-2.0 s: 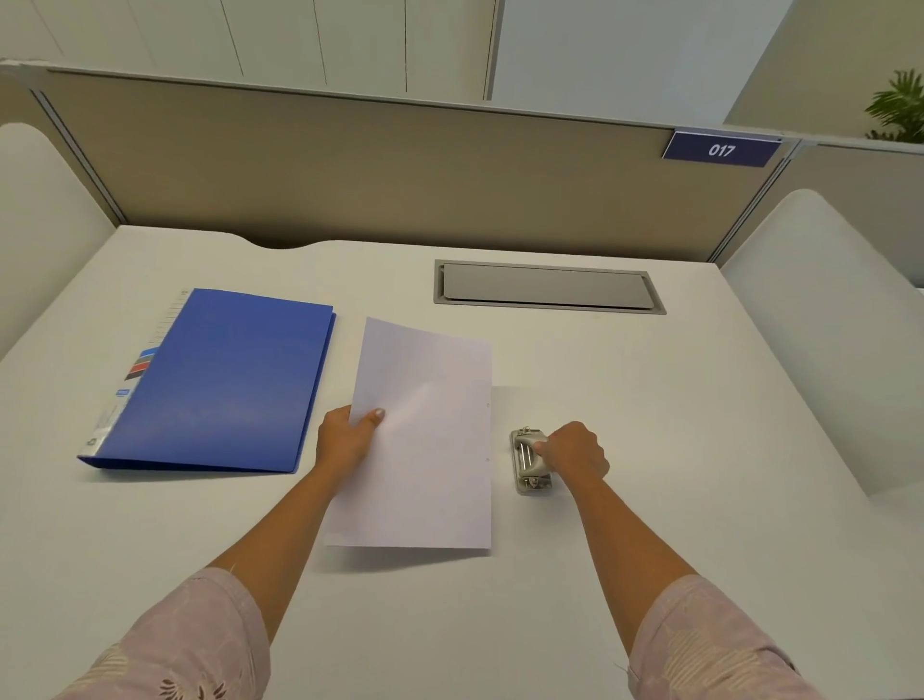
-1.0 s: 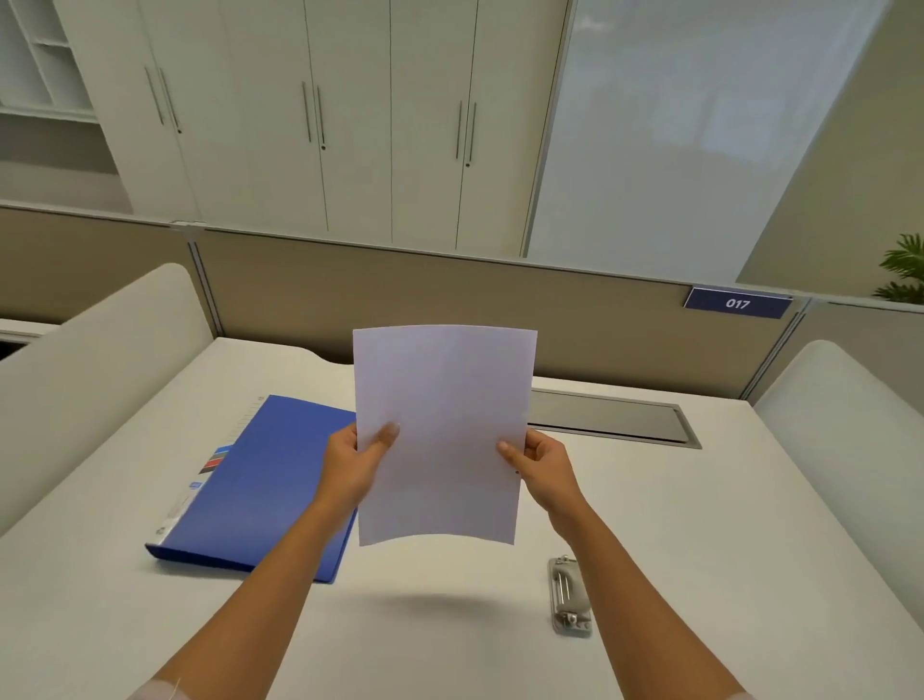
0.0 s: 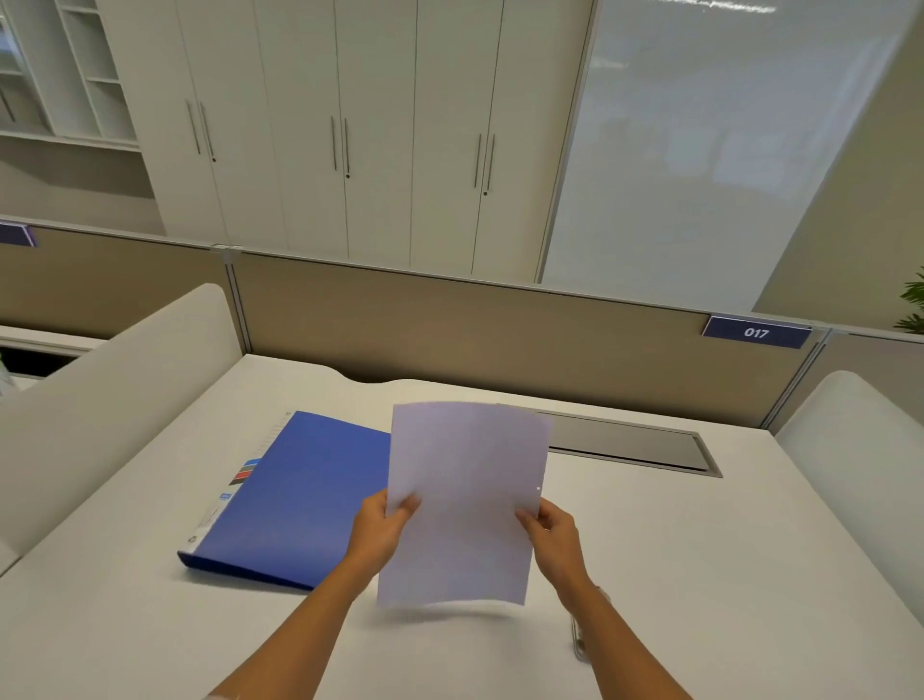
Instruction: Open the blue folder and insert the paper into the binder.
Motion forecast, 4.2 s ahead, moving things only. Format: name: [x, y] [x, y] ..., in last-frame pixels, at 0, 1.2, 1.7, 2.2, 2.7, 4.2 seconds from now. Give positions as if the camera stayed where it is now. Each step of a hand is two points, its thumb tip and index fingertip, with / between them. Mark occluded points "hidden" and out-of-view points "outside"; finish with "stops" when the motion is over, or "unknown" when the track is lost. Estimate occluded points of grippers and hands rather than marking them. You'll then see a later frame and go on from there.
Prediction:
white paper sheets: [465, 504] [481, 548] [510, 511] [480, 558] [458, 596] [445, 595]
blue ring binder folder: [296, 501] [303, 500] [340, 494] [320, 537] [330, 594] [331, 598]
left hand: [419, 491]/[417, 492] [291, 588]/[331, 533] [299, 520]/[304, 477] [234, 585]/[231, 546] [156, 670]/[101, 634] [361, 547]/[365, 523]
right hand: [519, 510]/[510, 504] [532, 550]/[530, 543] [555, 515]/[554, 509] [527, 535]/[524, 536] [506, 564]/[507, 569] [459, 553]/[456, 538]

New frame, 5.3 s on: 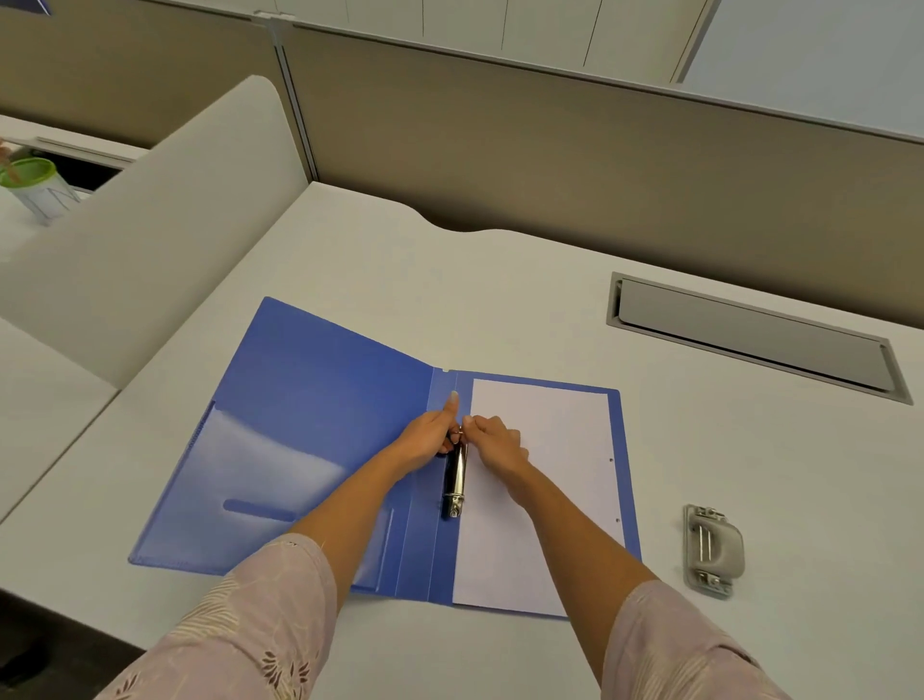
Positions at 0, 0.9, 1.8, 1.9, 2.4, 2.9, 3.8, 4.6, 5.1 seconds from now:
white paper sheets: [541, 491] [541, 491] [541, 491] [541, 491] [543, 496] [546, 502] [588, 452] [604, 399] [616, 376]
left hand: [457, 393]/[459, 441] [453, 405]/[445, 438] [463, 522]/[433, 495] [475, 542]/[435, 509] [492, 543]/[445, 511] [475, 541]/[443, 514] [532, 491]/[504, 461] [571, 385]/[584, 367] [563, 374]/[561, 356]
right hand: [468, 414]/[459, 441] [468, 425]/[463, 444] [528, 497]/[561, 473] [539, 518]/[587, 491] [544, 551]/[624, 526] [546, 563]/[627, 537] [645, 499]/[640, 482] [662, 422]/[733, 371] [680, 417]/[679, 423]

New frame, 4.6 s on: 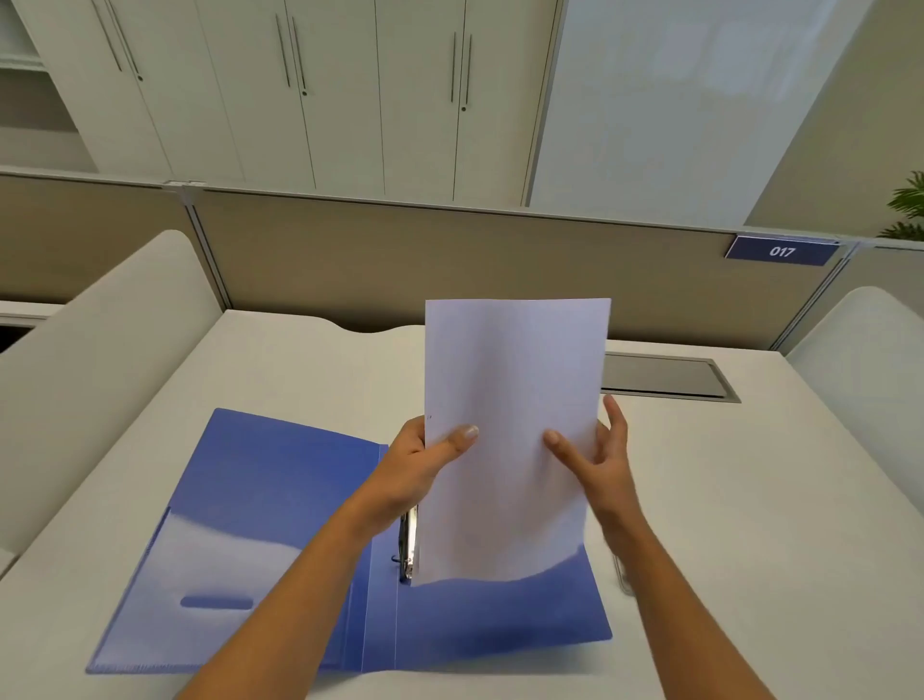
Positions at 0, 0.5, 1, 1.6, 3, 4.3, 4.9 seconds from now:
white paper sheets: [510, 437] [516, 419] [515, 468] [517, 472] [502, 487] [505, 502] [485, 509]
left hand: [474, 422]/[481, 408] [470, 420]/[466, 407] [476, 439]/[467, 426] [478, 462]/[469, 449] [453, 475]/[449, 490] [423, 512]/[394, 507] [398, 518]/[394, 511]
right hand: [548, 439]/[590, 395] [562, 435]/[563, 440] [558, 459]/[559, 453] [541, 481]/[555, 448] [539, 476]/[540, 472] [540, 484]/[545, 481] [512, 476]/[515, 474]

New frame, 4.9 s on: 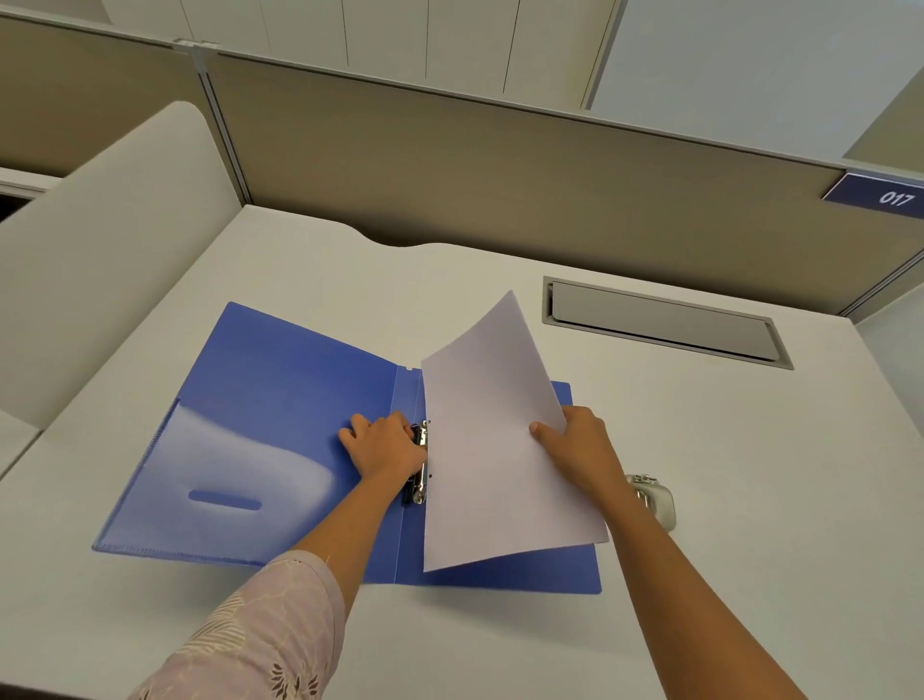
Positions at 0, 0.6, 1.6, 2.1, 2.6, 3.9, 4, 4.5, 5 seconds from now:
white paper sheets: [501, 447] [508, 456] [492, 444] [490, 443] [497, 438] [485, 438] [485, 439] [495, 442] [497, 446]
left hand: [410, 444]/[407, 436] [427, 441]/[408, 435] [419, 439]/[408, 434] [430, 438]/[410, 433] [429, 432]/[421, 424] [432, 437]/[424, 430] [431, 436]/[424, 429] [410, 446]/[415, 434] [417, 466]/[418, 498]
right hand: [536, 419]/[538, 418] [544, 423]/[547, 422] [529, 407]/[524, 400] [531, 407]/[523, 404] [537, 401]/[532, 393] [524, 399]/[521, 398] [522, 398]/[519, 396] [523, 407]/[531, 402] [521, 418]/[533, 406]

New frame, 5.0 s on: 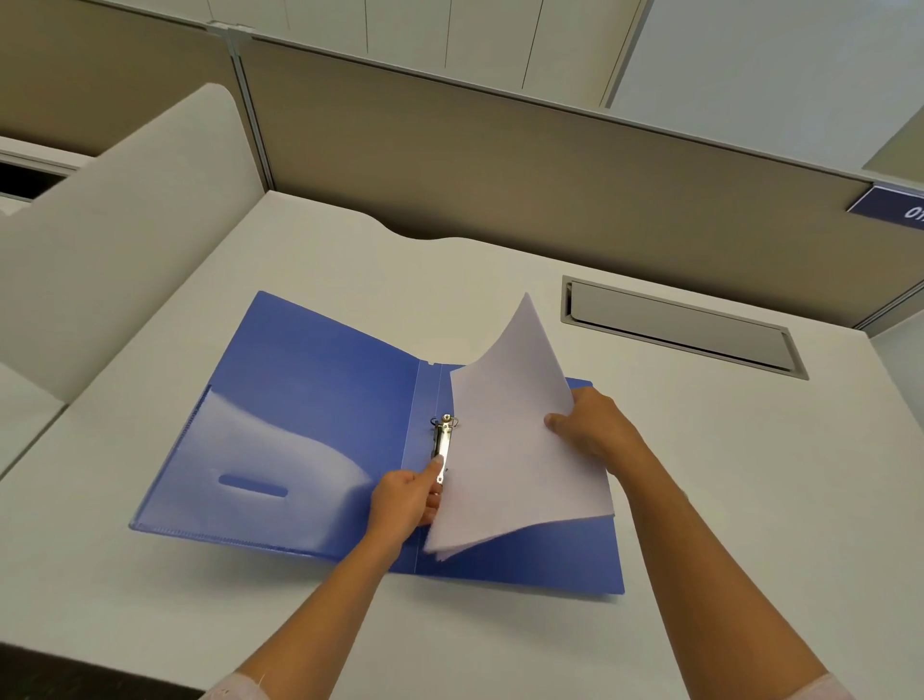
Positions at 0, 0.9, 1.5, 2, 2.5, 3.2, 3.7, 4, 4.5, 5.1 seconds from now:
left hand: [438, 457]/[438, 488] [454, 479]/[459, 487] [453, 479]/[458, 488] [459, 473]/[470, 492] [460, 474]/[475, 492] [467, 483]/[482, 501] [476, 486]/[494, 508] [482, 487]/[488, 514] [481, 489]/[491, 503] [487, 490]/[497, 506]
right hand: [546, 414]/[556, 403] [552, 416]/[562, 403] [547, 410]/[548, 398] [546, 410]/[553, 399] [545, 407]/[552, 398] [544, 405]/[535, 394] [547, 402]/[537, 391] [552, 399]/[546, 391] stops

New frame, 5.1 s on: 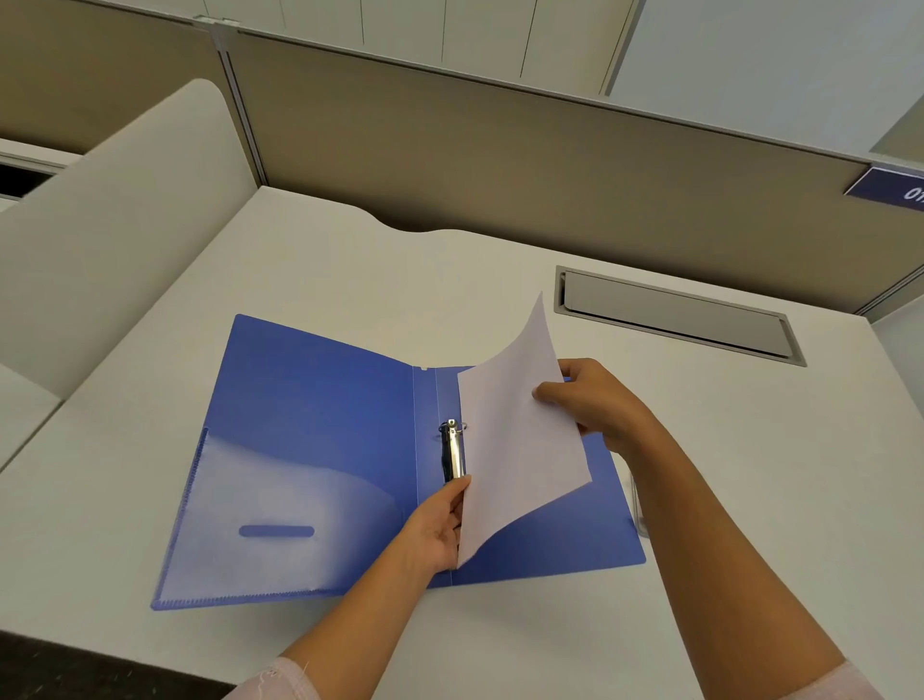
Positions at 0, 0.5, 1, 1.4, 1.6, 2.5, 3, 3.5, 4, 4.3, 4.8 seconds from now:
white paper sheets: [521, 433] [524, 438] [536, 445] [536, 446] [537, 444] [549, 458] [554, 473] [555, 472] [553, 471] [549, 471] [547, 476]
left hand: [475, 479]/[487, 495] [479, 485]/[489, 501] [477, 486]/[489, 500] [476, 487]/[484, 496] [480, 488]/[488, 496] [489, 491]/[488, 499] [480, 493]/[490, 503] [483, 496]/[489, 505] [486, 500]/[487, 509] [487, 497]/[490, 515] [481, 492]/[481, 514]
right hand: [535, 387]/[530, 375] [536, 392]/[534, 376] [561, 404]/[548, 383] [562, 402]/[551, 381] [560, 401]/[552, 381] [579, 416]/[571, 396] [595, 458]/[606, 443] [594, 441]/[602, 425] [591, 441]/[598, 426] [590, 442]/[599, 428] [589, 466]/[606, 437]

